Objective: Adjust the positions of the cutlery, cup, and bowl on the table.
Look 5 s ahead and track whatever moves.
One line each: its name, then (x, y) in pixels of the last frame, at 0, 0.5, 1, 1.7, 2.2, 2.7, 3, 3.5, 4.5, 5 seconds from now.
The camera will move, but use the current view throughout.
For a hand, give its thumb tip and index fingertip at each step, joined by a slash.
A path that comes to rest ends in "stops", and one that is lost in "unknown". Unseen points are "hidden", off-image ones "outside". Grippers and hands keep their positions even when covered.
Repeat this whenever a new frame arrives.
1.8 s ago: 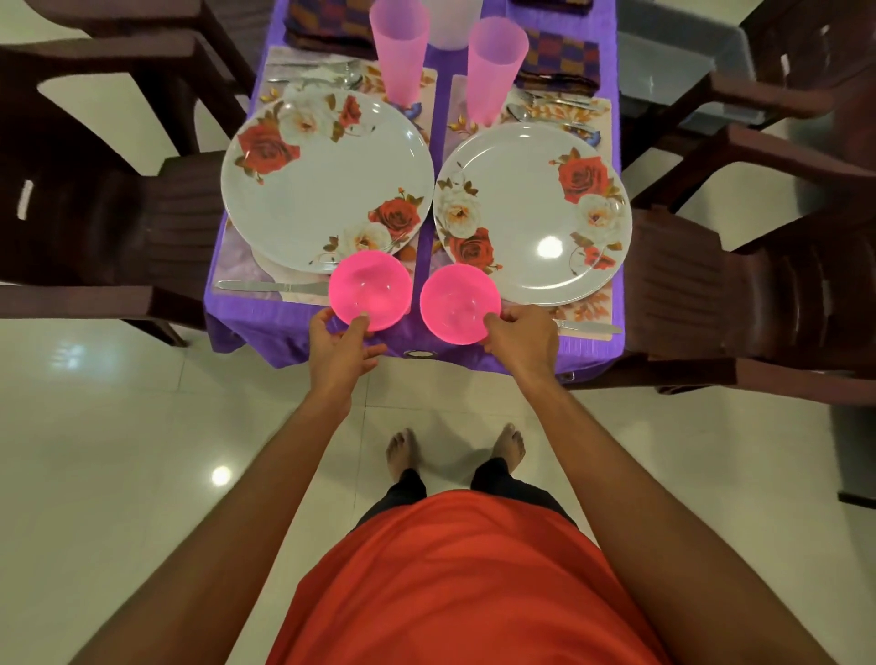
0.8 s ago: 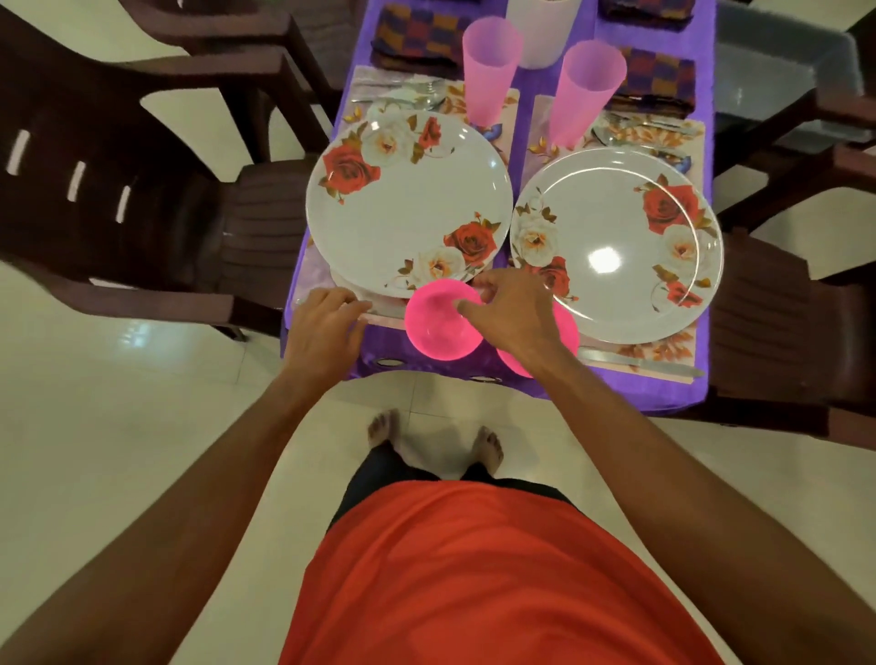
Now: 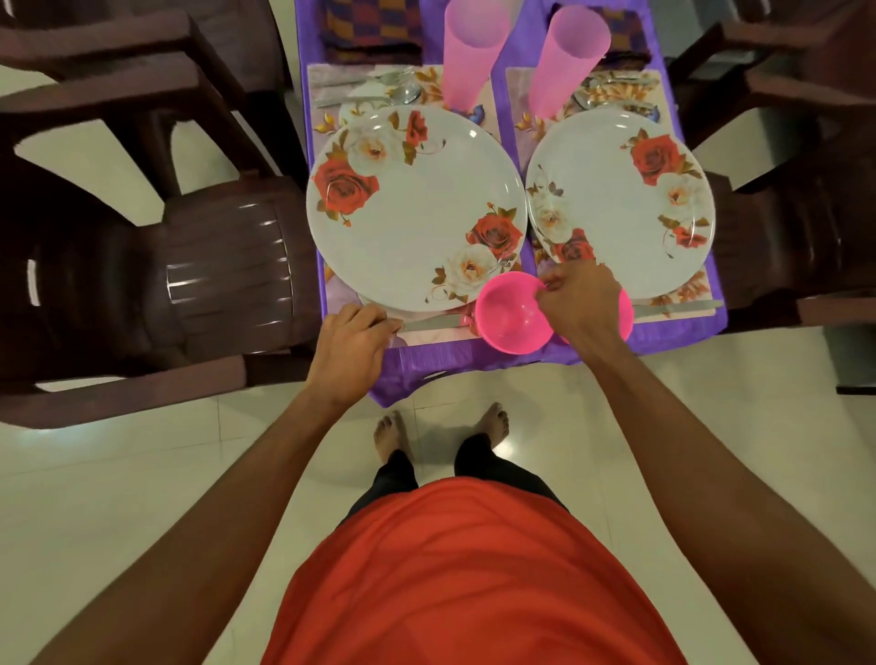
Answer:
steel table knife: (411, 326) (402, 325) (402, 326) (393, 326) (393, 326) (393, 326) (393, 326) (421, 318) (424, 315) (499, 270)
left hand: (381, 341)/(390, 325) (367, 339)/(375, 317) (372, 348)/(380, 322) (331, 267)/(322, 247) (329, 242)/(316, 226) (319, 233)/(316, 217) (320, 226)/(314, 214) (411, 325)/(415, 316) (412, 335)/(420, 322) (533, 233)/(534, 230)
right hand: (549, 289)/(538, 281) (536, 292)/(527, 287) (529, 294)/(521, 289) (545, 253)/(544, 268) (530, 247)/(540, 263) (524, 257)/(523, 265) (517, 251)/(521, 263) (511, 293)/(511, 275) (530, 258)/(539, 260) (681, 245)/(690, 238)

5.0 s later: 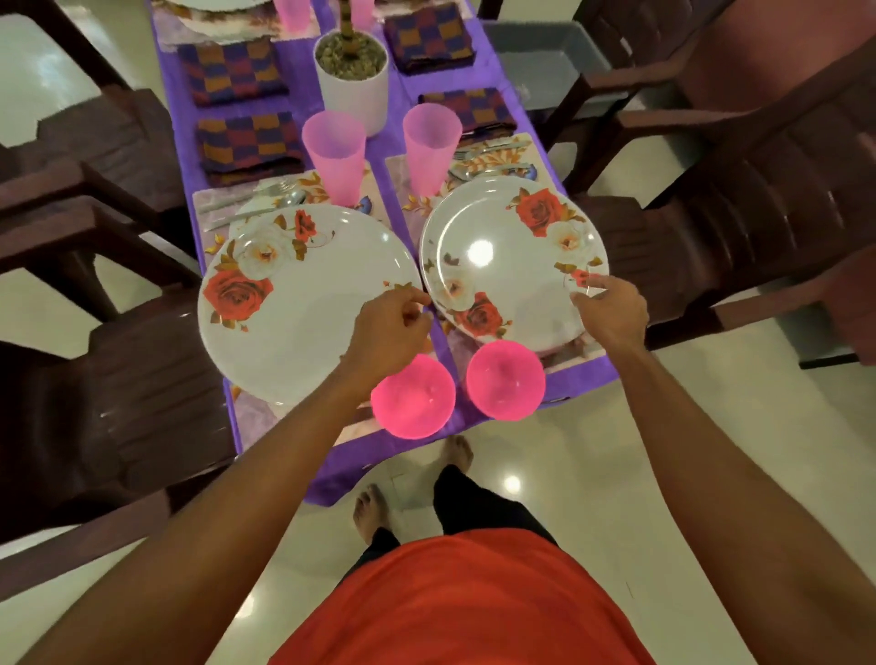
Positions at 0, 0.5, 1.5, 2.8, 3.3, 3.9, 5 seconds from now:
left hand: (423, 316)/(425, 312) (444, 312)/(444, 304) (462, 311)/(465, 311) (441, 295)/(447, 296) (363, 208)/(307, 184) (373, 186)/(312, 144) (348, 176)/(293, 160)
right hand: (573, 293)/(582, 283) (592, 269)/(601, 269) (540, 326)/(546, 331) (524, 271)/(525, 281) (427, 183)/(466, 118) (407, 169)/(437, 129) (503, 158)/(502, 154)

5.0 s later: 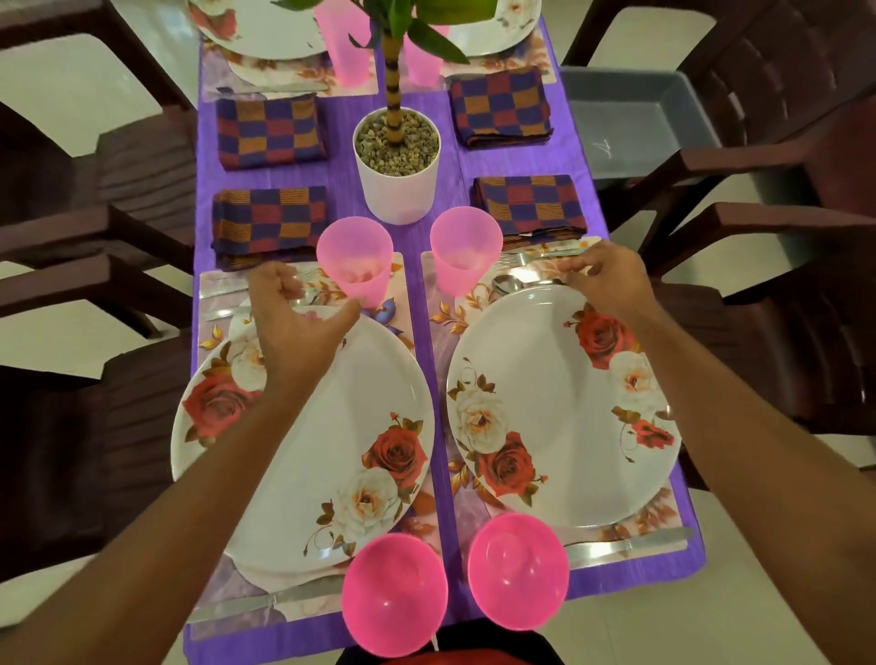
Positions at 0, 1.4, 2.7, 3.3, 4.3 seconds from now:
left hand: (363, 301)/(301, 276) (479, 329)/(472, 317) (27, 418)/(32, 410) outside outside
right hand: (563, 273)/(563, 264) (571, 272)/(565, 263) (128, 402)/(126, 406) outside outside

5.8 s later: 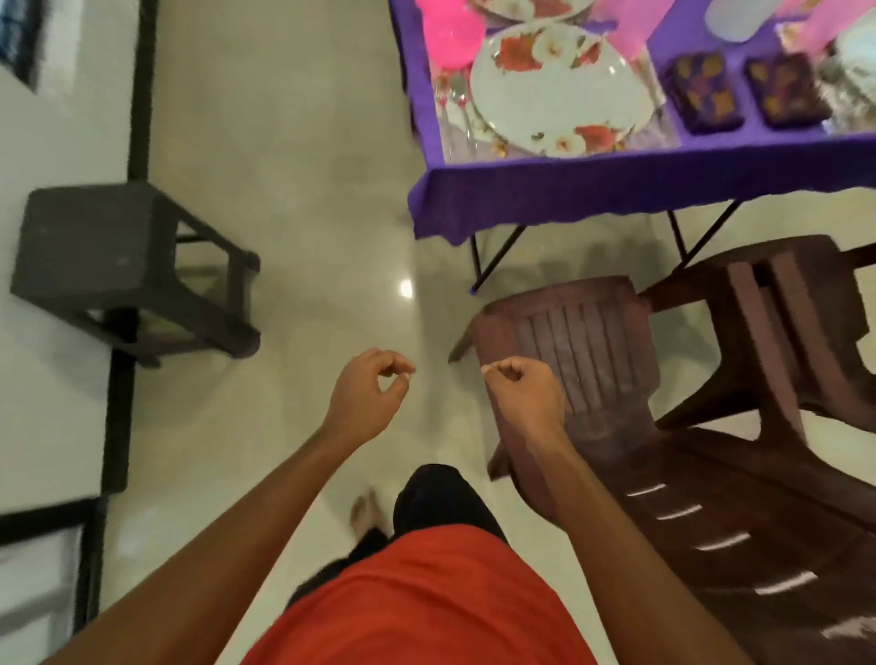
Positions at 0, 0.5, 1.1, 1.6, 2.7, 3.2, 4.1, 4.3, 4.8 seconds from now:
steel spoon: (463, 110) (463, 110) (462, 114) (460, 107) (462, 86) stops
left hand: (404, 376)/(413, 372) (414, 123)/(423, 117) (430, 94)/(436, 86) (441, 85)/(445, 74) (427, 28)/(428, 29) (428, 9)/(424, 7) (506, 32)/(505, 37) (514, 32)/(516, 37) (520, 1)/(523, 6)
right hand: (486, 367)/(484, 381) (517, 125)/(510, 132) (467, 111)/(471, 121) (465, 105)/(465, 127) (471, 30)/(478, 52) (496, 43)/(495, 59) (572, 156)/(559, 155) (578, 158)/(567, 154) (590, 131)/(592, 147)

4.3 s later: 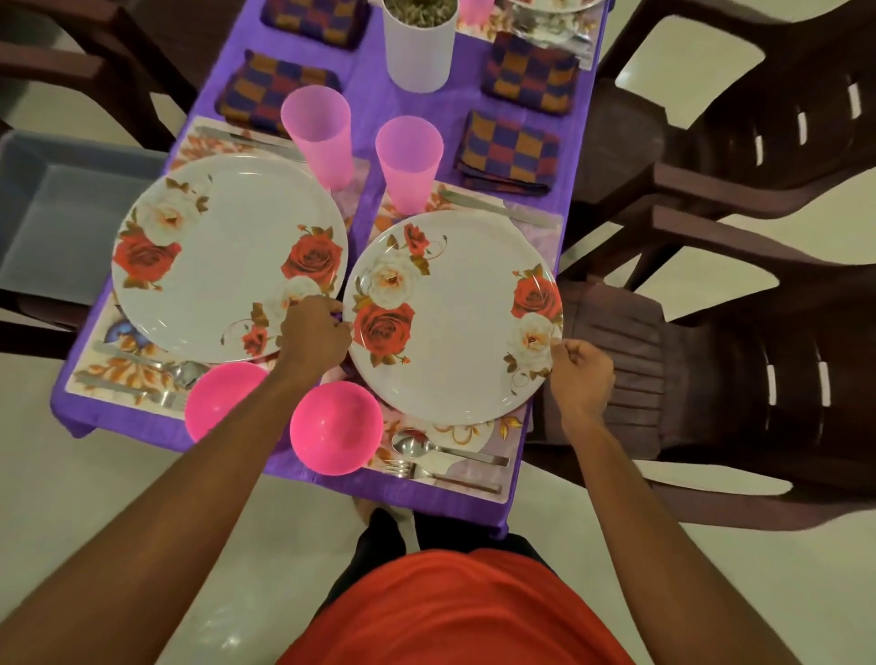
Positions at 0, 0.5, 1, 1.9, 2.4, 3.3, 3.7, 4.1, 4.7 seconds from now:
left hand: (344, 326)/(346, 323) (333, 315)/(329, 306) (291, 465)/(278, 436) (283, 446)/(286, 438) (109, 316)/(112, 307) (114, 257)/(124, 245) (99, 252)/(105, 245) (203, 395)/(218, 365) (204, 373)/(219, 350)
right hand: (558, 343)/(550, 353) (571, 335)/(575, 335) (374, 405)/(383, 403) (380, 387)/(388, 386) (311, 303)/(324, 330) (321, 292)/(318, 313) (309, 298)/(320, 304) (273, 384)/(283, 374) (271, 367)/(281, 364)

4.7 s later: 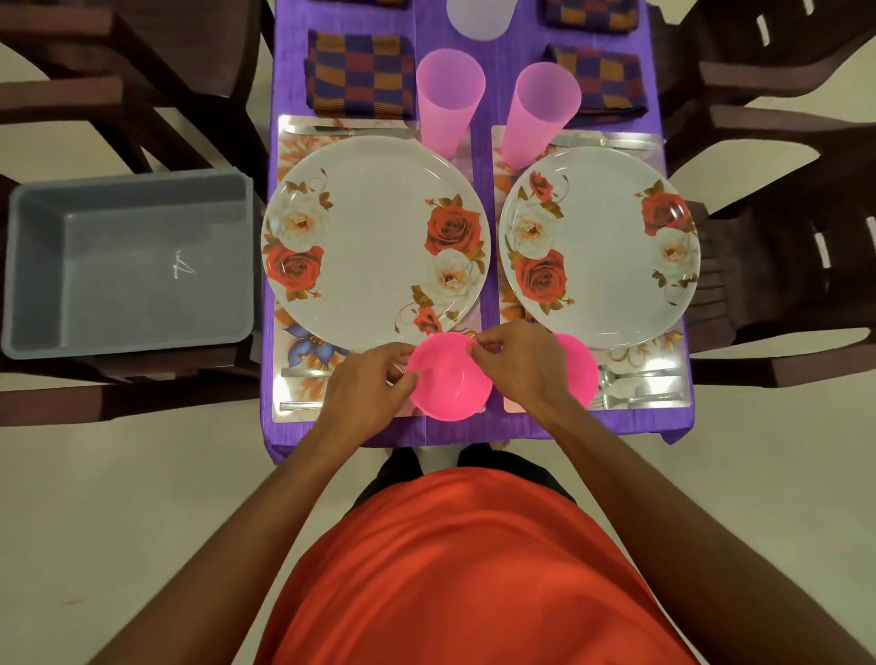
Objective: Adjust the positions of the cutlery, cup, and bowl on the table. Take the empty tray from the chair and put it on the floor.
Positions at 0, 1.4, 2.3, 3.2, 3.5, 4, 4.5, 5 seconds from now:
left hand: (417, 366)/(414, 343) (333, 178)/(309, 149) (323, 165)/(304, 142) (314, 330)/(318, 320) (369, 364)/(371, 348) (527, 411)/(525, 396) (534, 450)/(537, 438) (407, 633)/(405, 619)
right hand: (472, 344)/(472, 340) (426, 114)/(460, 46) (407, 105)/(463, 33) (478, 294)/(487, 300) (530, 321)/(537, 321) (704, 370)/(696, 365) (665, 382)/(658, 378) (464, 538)/(471, 527)

